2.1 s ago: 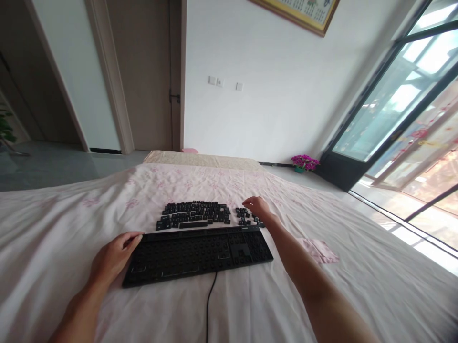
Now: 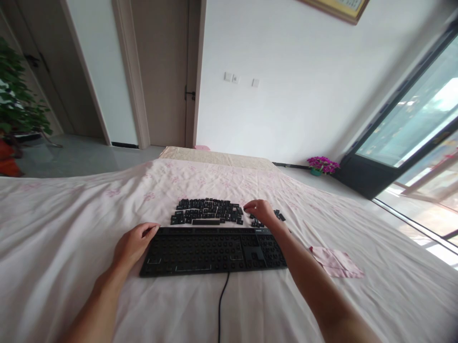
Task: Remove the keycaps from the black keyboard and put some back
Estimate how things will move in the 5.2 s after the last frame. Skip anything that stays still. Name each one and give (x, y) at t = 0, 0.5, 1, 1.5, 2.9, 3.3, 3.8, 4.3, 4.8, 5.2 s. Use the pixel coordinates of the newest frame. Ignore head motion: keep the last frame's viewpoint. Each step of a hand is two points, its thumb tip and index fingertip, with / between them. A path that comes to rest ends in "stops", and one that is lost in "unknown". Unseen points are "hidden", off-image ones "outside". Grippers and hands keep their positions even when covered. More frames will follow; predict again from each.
black keycap: (245, 210) (243, 229) (242, 230) (242, 232) (242, 232) (243, 233) (245, 228) (228, 232) (214, 239) (214, 238)
left hand: (155, 227)/(157, 227) (156, 227)/(158, 227) (156, 227)/(158, 227) (155, 227)/(158, 227) (157, 228)/(158, 227) (157, 229)/(159, 228) (157, 228)/(159, 227) (188, 225)/(190, 223) (214, 240)/(212, 237) (214, 241)/(212, 238)
right hand: (248, 211)/(245, 208) (246, 227)/(243, 229) (245, 230)/(241, 232) (250, 233)/(238, 233) (249, 234)/(239, 232) (253, 236)/(239, 232) (248, 232)/(245, 227) (232, 233)/(234, 225) (218, 241)/(216, 237) (215, 241)/(212, 236)

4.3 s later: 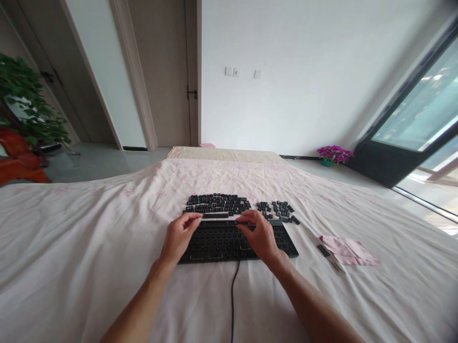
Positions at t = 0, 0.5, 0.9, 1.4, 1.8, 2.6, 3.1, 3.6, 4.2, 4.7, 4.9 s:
black keycap: (237, 223) (223, 230) (224, 228) (224, 227) (224, 229) (256, 217) (254, 223) stops
left hand: (199, 218)/(201, 216) (224, 230)/(221, 228) (224, 231)/(221, 229) (223, 229)/(224, 228) (222, 229)/(223, 231) (181, 219)/(182, 214) (178, 224)/(179, 219) stops
right hand: (241, 224)/(242, 216) (228, 231)/(226, 228) (224, 231)/(222, 227) (226, 230)/(224, 225) (225, 232)/(223, 228) (258, 215)/(256, 214) (255, 221)/(253, 221) (254, 222)/(253, 226) (257, 225)/(254, 229) (258, 229)/(250, 224) (257, 230)/(250, 226)

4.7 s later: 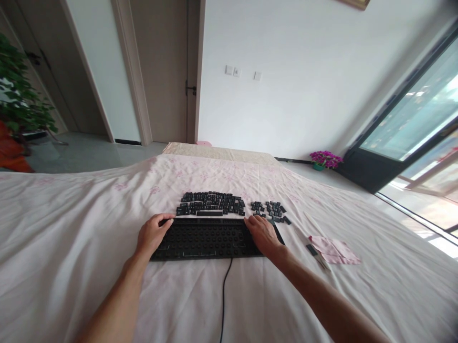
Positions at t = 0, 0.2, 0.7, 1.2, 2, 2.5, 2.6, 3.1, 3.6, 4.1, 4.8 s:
black keycap: hidden hidden hidden hidden hidden (255, 201) (255, 200) (251, 199) (252, 221) stops
right hand: (251, 227)/(244, 222) (251, 228)/(244, 224) (260, 204)/(256, 202) (261, 200)/(257, 200) (257, 199)/(256, 200) (256, 200)/(256, 199) (255, 200)/(256, 199) (253, 201)/(251, 198) (254, 221)/(249, 220) (254, 220)/(248, 223) (254, 220)/(248, 224)

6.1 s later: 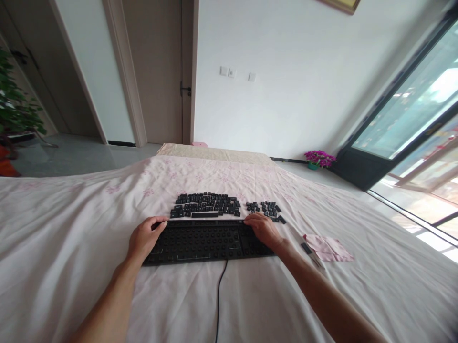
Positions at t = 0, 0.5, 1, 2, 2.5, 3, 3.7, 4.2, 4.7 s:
right hand: (251, 222)/(243, 225) (251, 224)/(242, 226) (248, 222)/(243, 222) (249, 220)/(245, 220) (248, 221)/(244, 222) (248, 222)/(245, 224) (254, 226)/(246, 221) (264, 203)/(260, 203) (260, 200)/(255, 200)

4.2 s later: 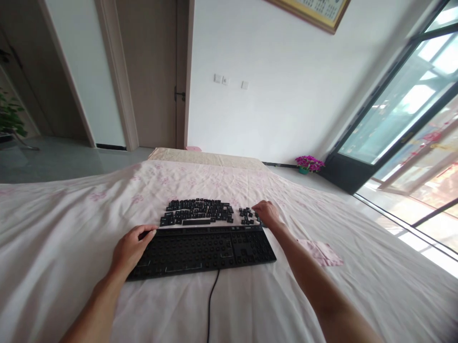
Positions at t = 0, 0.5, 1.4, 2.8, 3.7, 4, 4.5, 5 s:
black keycap: hidden hidden (248, 206) (242, 227) stops
right hand: (257, 209)/(253, 209) (253, 205)/(248, 206) (249, 206)/(247, 205) (245, 228)/(242, 226) (246, 236)/(241, 233) (246, 235)/(240, 231) (245, 227)/(242, 229) (245, 227)/(242, 228)

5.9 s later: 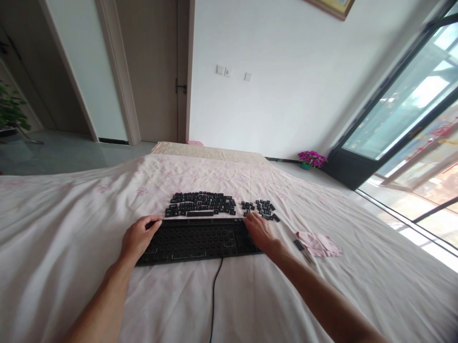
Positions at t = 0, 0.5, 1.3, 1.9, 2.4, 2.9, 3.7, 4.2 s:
black keycap: hidden hidden (244, 203) (242, 202) (238, 218) (239, 226) stops
right hand: (249, 225)/(245, 226) (252, 221)/(245, 220) (245, 203)/(245, 201) (244, 201)/(243, 202) (240, 216)/(237, 215) (240, 226)/(237, 225) (238, 226)/(236, 227) (242, 231)/(236, 224)

